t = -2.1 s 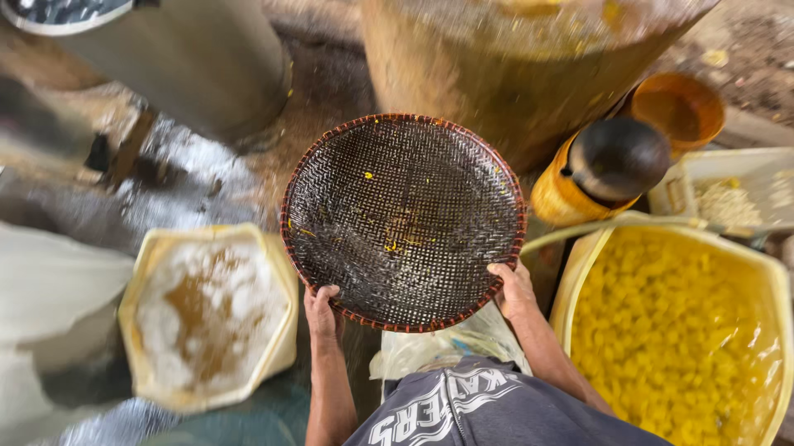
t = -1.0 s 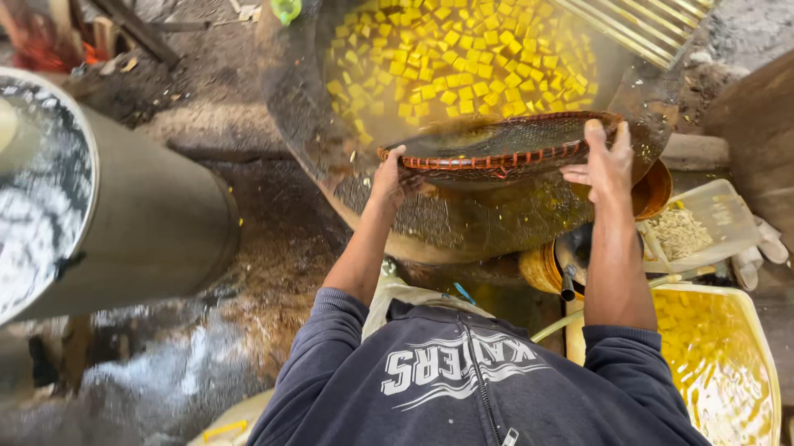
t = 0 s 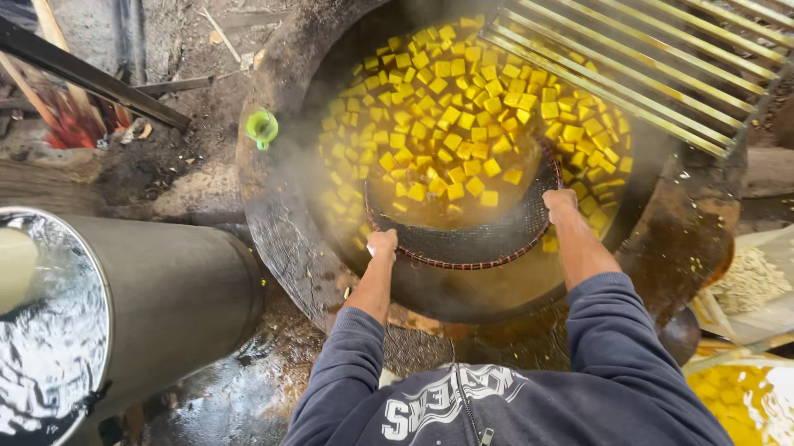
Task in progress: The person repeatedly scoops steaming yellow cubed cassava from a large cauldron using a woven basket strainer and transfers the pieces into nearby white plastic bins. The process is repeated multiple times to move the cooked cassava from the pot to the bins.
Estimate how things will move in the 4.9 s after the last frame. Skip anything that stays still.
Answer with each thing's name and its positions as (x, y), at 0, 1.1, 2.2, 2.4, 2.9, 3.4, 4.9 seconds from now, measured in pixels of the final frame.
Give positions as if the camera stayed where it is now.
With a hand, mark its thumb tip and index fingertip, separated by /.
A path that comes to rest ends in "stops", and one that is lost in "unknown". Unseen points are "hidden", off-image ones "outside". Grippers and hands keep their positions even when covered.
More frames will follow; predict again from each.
round woven basket strainer: (462, 198) (431, 228) outside outside outside outside outside
left hand: (392, 229)/(385, 235) (355, 272)/(343, 255) outside outside outside outside outside
right hand: (543, 188)/(550, 191) (532, 226)/(532, 228) outside outside outside outside outside

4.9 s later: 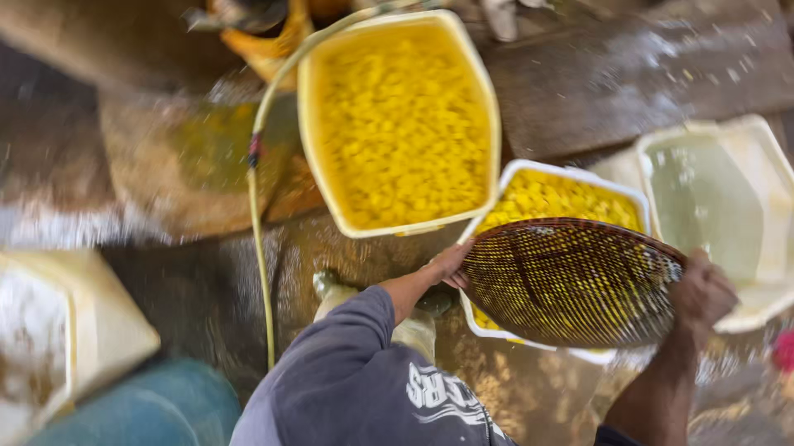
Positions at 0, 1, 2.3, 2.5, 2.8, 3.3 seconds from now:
round woven basket strainer: (574, 281) (115, 123) outside outside outside outside
left hand: (471, 240)/(473, 258) (73, 239)/(41, 219) outside outside outside outside
right hand: (707, 263)/(702, 273) (248, 132)/(248, 108) (85, 59)/(94, 54) (81, 58)/(90, 53) (79, 57)/(88, 53) (75, 56)/(83, 54)

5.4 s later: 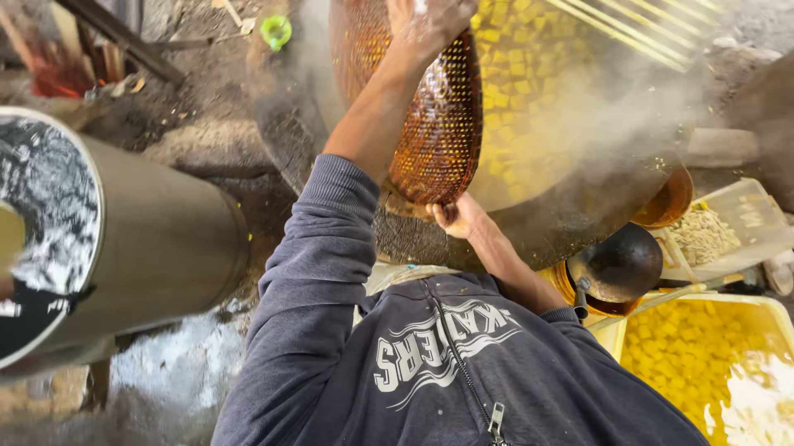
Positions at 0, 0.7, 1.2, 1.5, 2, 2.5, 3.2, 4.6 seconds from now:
round woven basket strainer: (416, 99) (433, 154) (453, 151) (449, 167) (452, 163) (443, 144) (434, 127) outside
left hand: (473, 14)/outside (383, 101)/(373, 106) (398, 151)/(396, 152) (400, 173)/(393, 171) (403, 177)/(391, 178) (395, 156)/(389, 150) (374, 159)/(362, 140) outside/(520, 432)
right hand: (444, 183)/(430, 196) (513, 176)/(503, 182) (527, 163)/(527, 163) (516, 173)/(518, 168) (518, 147)/(521, 141) (507, 133)/(510, 134) (517, 145)/(523, 149) outside

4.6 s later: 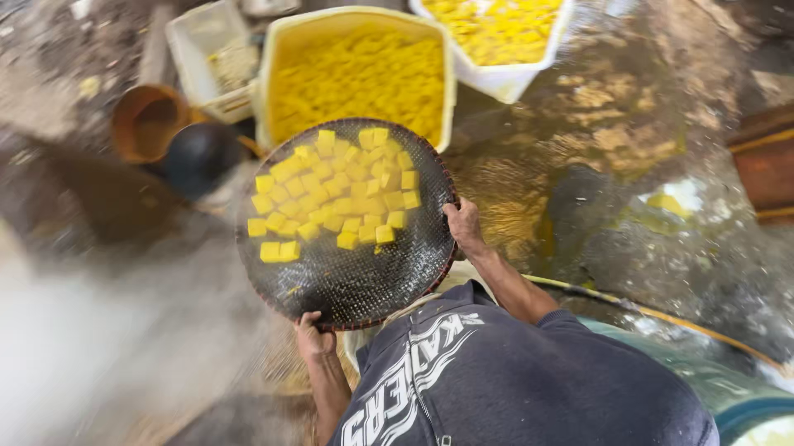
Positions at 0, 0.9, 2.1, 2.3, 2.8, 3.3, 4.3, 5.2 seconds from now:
round woven basket strainer: (347, 224) (545, 102) (563, 18) outside outside (316, 238) outside outside
left hand: (316, 313)/(301, 303) (490, 129)/(490, 123) (511, 68)/(517, 76) (527, 73)/(542, 84) (454, 127)/(467, 116) (390, 324)/(363, 369) outside outside
right hand: (444, 211)/(445, 212) (634, 97)/(637, 106) outside outside outside (345, 129)/(322, 119) (180, 417)/(186, 415) outside

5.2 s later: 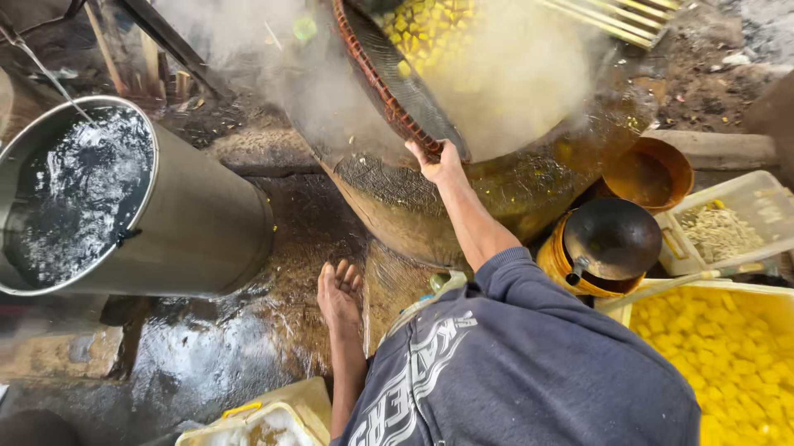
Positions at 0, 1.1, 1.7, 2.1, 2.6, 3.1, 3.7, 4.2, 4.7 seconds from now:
round woven basket strainer: (399, 81) (487, 78) (487, 74) (510, 84) (513, 67) (487, 69) (455, 109) (458, 127) (455, 123)
left hand: (328, 268)/(326, 262) (332, 269)/(335, 269) (343, 254)/(344, 252) (341, 275)/(342, 278) (348, 275)/(350, 279) (357, 261)/(356, 262) (421, 161)/(420, 178) (424, 168)/(413, 175) (412, 155)/(402, 156)
right hand: (435, 139)/(414, 138) (496, 119)/(487, 120) (497, 141)/(489, 143) (514, 120)/(509, 120) (540, 105)/(538, 108) (525, 98)/(527, 101) (519, 123)/(520, 120) (510, 116)/(522, 110) (506, 97)/(515, 98)

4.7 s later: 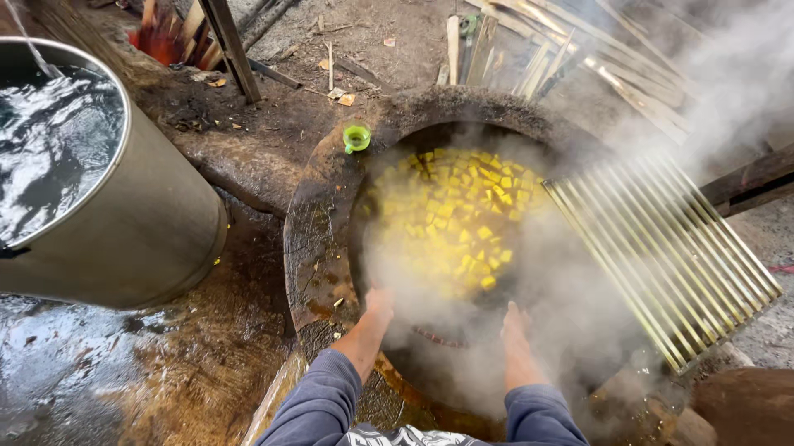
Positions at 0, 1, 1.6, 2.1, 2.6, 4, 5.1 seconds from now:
round woven basket strainer: (449, 282) (423, 356) outside outside outside outside outside
left hand: (389, 286)/(380, 277) (339, 380)/(336, 357) outside outside outside outside outside
right hand: (509, 291)/(515, 294) (513, 418)/(515, 409) outside outside outside unknown

